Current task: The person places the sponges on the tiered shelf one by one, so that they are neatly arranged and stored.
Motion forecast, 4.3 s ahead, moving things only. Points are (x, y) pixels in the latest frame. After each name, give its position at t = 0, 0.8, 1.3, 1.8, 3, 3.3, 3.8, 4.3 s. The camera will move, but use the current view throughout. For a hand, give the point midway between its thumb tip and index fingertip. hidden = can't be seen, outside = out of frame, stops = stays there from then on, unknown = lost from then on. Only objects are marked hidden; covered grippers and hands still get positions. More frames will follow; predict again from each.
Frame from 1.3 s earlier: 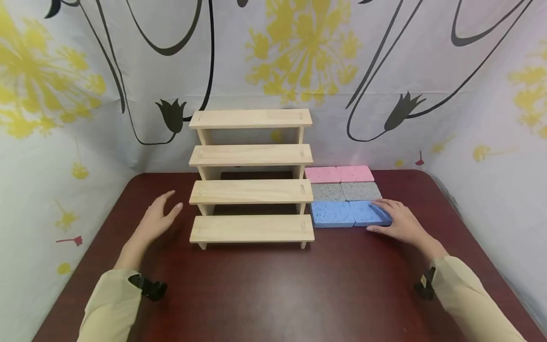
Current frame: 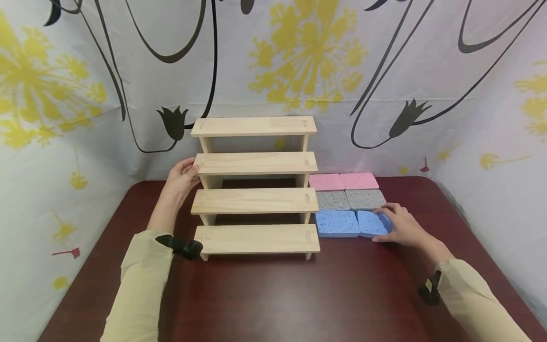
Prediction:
blue sponge: (375, 222) (376, 209) (362, 185) (332, 166) (287, 143) (269, 133) (254, 128) (244, 119)
right hand: (378, 226) (380, 210) (364, 188) (335, 169) (290, 148) (269, 136) (254, 130) (244, 122)

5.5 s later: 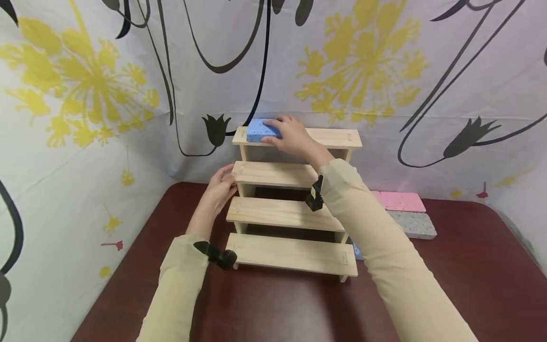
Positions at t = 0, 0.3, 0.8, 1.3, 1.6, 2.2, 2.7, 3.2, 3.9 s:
blue sponge: (358, 254) (358, 254) (358, 254) (358, 254) (358, 254) (358, 254) (358, 254) (358, 254) (392, 261)
right hand: (268, 130) (267, 132) (275, 132) (313, 142) (337, 155) (372, 187) (376, 229) (380, 253) (383, 253)

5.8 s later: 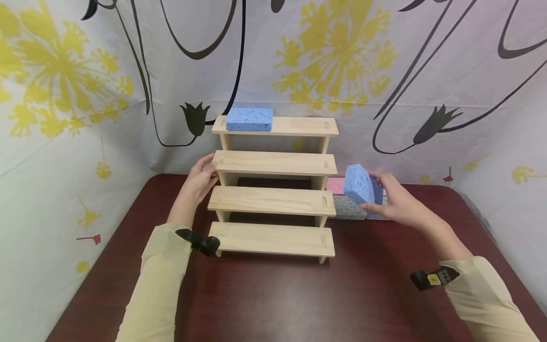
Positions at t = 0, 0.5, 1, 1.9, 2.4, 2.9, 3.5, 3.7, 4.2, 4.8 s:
blue sponge: (364, 188) (359, 170) (348, 147) (329, 134) (325, 126) (314, 115) (304, 109) (303, 109) (299, 114) (299, 116)
right hand: (371, 191) (367, 172) (356, 151) (335, 138) (331, 131) (319, 119) (306, 112) (304, 113) (299, 115) (298, 117)

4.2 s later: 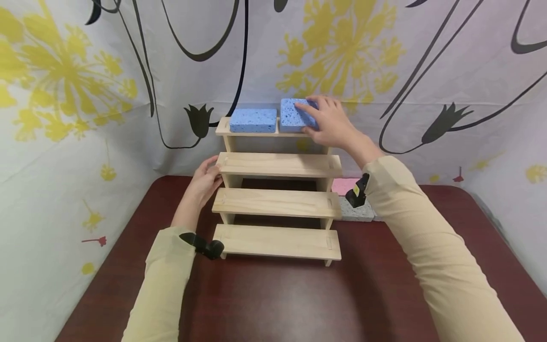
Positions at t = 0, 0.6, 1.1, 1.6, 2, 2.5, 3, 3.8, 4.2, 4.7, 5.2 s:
gray sponge: (390, 212) (390, 212) (390, 212) (390, 212) (390, 212) (390, 212) (390, 212) (390, 212) (390, 212) (402, 218) (405, 216)
right hand: (303, 116) (303, 117) (302, 118) (302, 121) (307, 118) (336, 127) (366, 156) (390, 209) (388, 212) stops

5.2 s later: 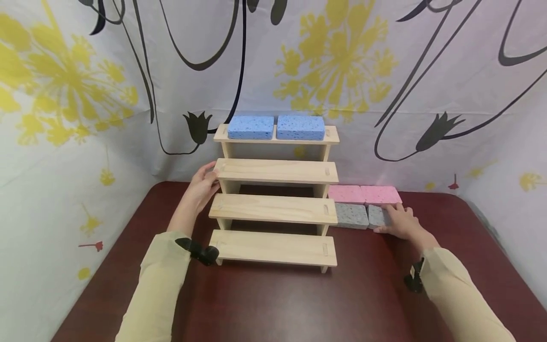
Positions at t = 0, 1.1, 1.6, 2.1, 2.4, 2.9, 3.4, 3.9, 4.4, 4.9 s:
gray sponge: (385, 217) (389, 207) (384, 191) (377, 178) (366, 172) (342, 167) (319, 164) (301, 163) (283, 159) (260, 156)
right hand: (382, 219) (395, 208) (387, 189) (380, 178) (369, 173) (344, 168) (322, 166) (303, 165) (283, 159) (258, 156)

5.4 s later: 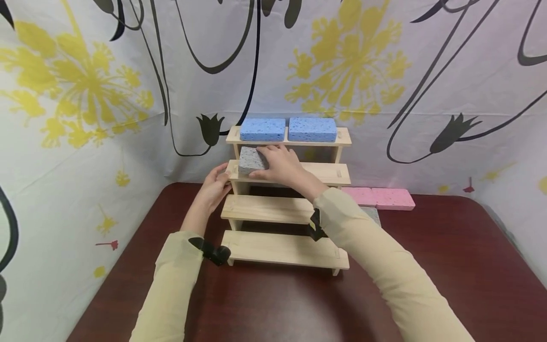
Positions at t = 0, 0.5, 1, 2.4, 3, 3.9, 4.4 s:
gray sponge: (371, 216) (371, 216) (371, 216) (371, 216) (371, 216) (364, 223) (362, 224)
right hand: (257, 162) (256, 165) (258, 166) (366, 197) (359, 220) (356, 221) (356, 224)

